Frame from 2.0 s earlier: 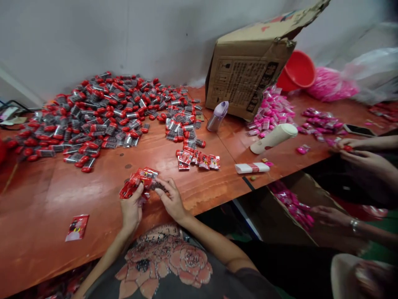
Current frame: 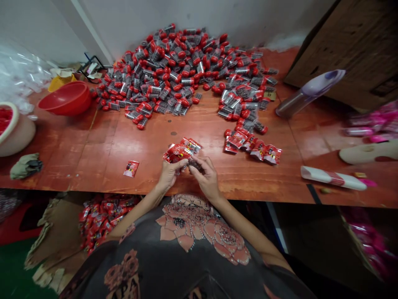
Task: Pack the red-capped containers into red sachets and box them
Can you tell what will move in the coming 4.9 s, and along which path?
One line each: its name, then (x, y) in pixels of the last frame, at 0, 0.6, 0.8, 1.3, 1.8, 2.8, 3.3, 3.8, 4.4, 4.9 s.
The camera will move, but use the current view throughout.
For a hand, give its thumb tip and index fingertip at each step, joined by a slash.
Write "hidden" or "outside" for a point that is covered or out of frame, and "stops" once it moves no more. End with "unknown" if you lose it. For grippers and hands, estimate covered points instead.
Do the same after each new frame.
stack of red sachets: (175, 154) (175, 156) (170, 154) (174, 153) (179, 155) (168, 153) (175, 153) (182, 153) (182, 159) (180, 159)
left hand: (188, 160)/(183, 157) (188, 161)/(184, 160) (185, 159)/(180, 159) (187, 157)/(183, 159) (193, 160)/(188, 158) (180, 154)/(176, 152) unknown
right hand: (192, 167)/(191, 155) (191, 165)/(193, 153) (188, 168)/(191, 154) (189, 168)/(188, 158) (194, 163)/(197, 152) (183, 160)/(182, 152) (206, 139)/(204, 135) (218, 148)/(222, 139) (242, 203)/(282, 204) (216, 185)/(213, 175)

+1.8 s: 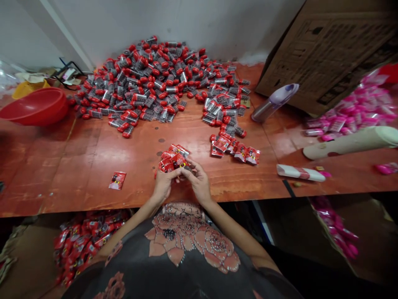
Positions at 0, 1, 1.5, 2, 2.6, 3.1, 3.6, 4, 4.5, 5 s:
stack of red sachets: (169, 164) (157, 163) (164, 162) (171, 161) (171, 167) (169, 167) (170, 168) (171, 168) (161, 166) (156, 150)
left hand: (182, 168)/(177, 166) (169, 163)/(165, 160) unknown
right hand: (183, 171)/(185, 159) (172, 168)/(171, 160) (194, 146)/(191, 141) (206, 154)/(208, 145) (231, 206)/(266, 205) (206, 190)/(203, 180) (188, 185)/(193, 167) (188, 175)/(185, 164) (241, 131)/(239, 125) (229, 131)/(231, 126)

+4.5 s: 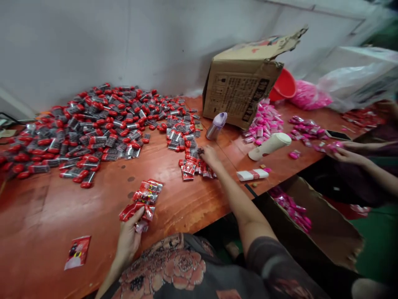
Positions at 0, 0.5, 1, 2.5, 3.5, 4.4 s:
stack of red sachets: (134, 213) (126, 197) (131, 199) (122, 210) (116, 215) (115, 218)
red-capped container: (200, 151) (195, 155) (162, 195) (157, 204) (153, 209) (151, 212)
left hand: (145, 207)/(141, 204) (139, 192)/(137, 194) (141, 192)/(139, 192) (134, 202)/(132, 200) (127, 204)/(127, 207) (126, 207)/(125, 207)
right hand: (203, 152)/(200, 147) (192, 158)/(192, 152) (159, 198)/(161, 188) (153, 209)/(154, 198) (148, 215)/(148, 203) (145, 218)/(144, 206)

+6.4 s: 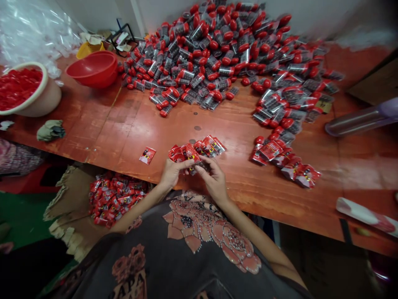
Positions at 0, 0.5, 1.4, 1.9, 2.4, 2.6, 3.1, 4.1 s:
stack of red sachets: (178, 154) (180, 156) (179, 157) (180, 145) (171, 131) (172, 132) (176, 139) (177, 142)
red-capped container: hidden hidden hidden hidden hidden (215, 97) (233, 126) (210, 144)
red-capped container: hidden hidden hidden hidden (207, 97) (207, 100) (207, 123) (207, 123)
red printed sachet: (192, 154) (189, 156) (199, 156) (197, 143) (196, 145) (196, 145) (196, 145) hidden
left hand: (192, 157)/(189, 155) (196, 160)/(192, 159) (190, 156)/(188, 153) (193, 144)/(189, 143) (182, 127)/(176, 124) (181, 128)/(176, 126) (185, 132)/(185, 134) (189, 136)/(187, 139)
right hand: (198, 167)/(199, 156) (195, 170)/(197, 157) (203, 164)/(204, 156) (195, 150)/(192, 141) (208, 105)/(206, 107) (206, 106)/(211, 100) (227, 130)/(228, 119) (207, 149)/(209, 136)

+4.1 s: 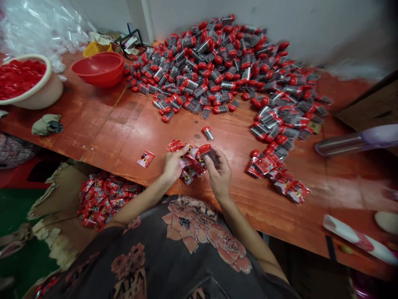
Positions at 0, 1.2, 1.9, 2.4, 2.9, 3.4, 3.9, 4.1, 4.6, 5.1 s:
red-capped container: (210, 154) (202, 159) (197, 162) (199, 165) hidden hidden hidden hidden hidden hidden
red-capped container: (208, 134) (208, 134) (208, 134) (208, 134) (208, 134) (209, 133) (205, 145) (203, 148) (199, 154) (201, 158)
red printed sachet: hidden (188, 151) (190, 154) (194, 157) (198, 157) (199, 157) hidden hidden hidden hidden
left hand: (190, 145)/(187, 147) (197, 155)/(189, 148) (196, 158)/(191, 154) (192, 158)/(189, 156) (189, 153)/(187, 151) (189, 141)/(184, 143) (184, 137)/(182, 140) (187, 139)/(185, 140) (186, 140)/(182, 143) (196, 153)/(189, 138)
right hand: (206, 158)/(209, 146) (200, 165)/(201, 154) (195, 167)/(197, 151) (199, 166)/(200, 161) (196, 163)/(197, 153) (207, 134)/(206, 133) (203, 146)/(203, 139) (200, 153)/(201, 144) (195, 158)/(196, 148) (198, 161)/(199, 153)

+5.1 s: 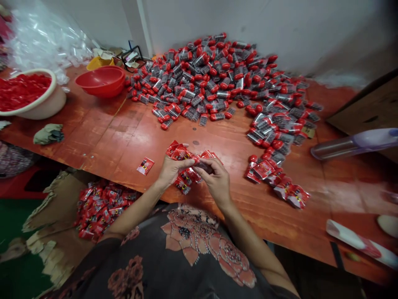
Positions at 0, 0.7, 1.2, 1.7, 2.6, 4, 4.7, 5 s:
stack of red sachets: (177, 152) (178, 154) (178, 155) (180, 157) (179, 162) (176, 144) (176, 147) (176, 148)
red-capped container: hidden hidden hidden hidden hidden (207, 133) (200, 154) (202, 154)
red printed sachet: (188, 157) (191, 159) (189, 156) (192, 161) (202, 160) (199, 163) hidden hidden
left hand: (194, 160)/(188, 146) (195, 163)/(187, 146) (197, 163)/(192, 157) (198, 164)/(194, 160) (191, 164)/(190, 160) (185, 137)/(182, 140) (185, 139)/(183, 143) (187, 141)/(184, 144)
right hand: (198, 168)/(198, 160) (199, 169)/(200, 160) (198, 170)/(200, 160) (198, 169)/(199, 159) (208, 168)/(208, 161) (206, 138)/(205, 130) (201, 161)/(199, 149) (202, 161)/(201, 148)

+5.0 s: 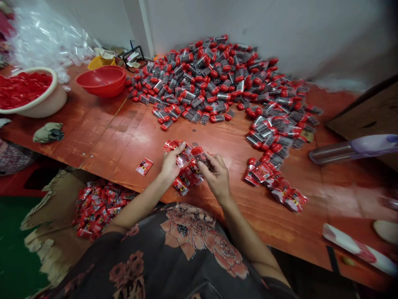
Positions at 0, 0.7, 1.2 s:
stack of red sachets: (175, 149) (177, 150) (183, 154)
red-capped container: (201, 156) (200, 162) (201, 165)
left hand: (186, 143)/(183, 145) (195, 155)/(187, 146) (199, 162)/(194, 157)

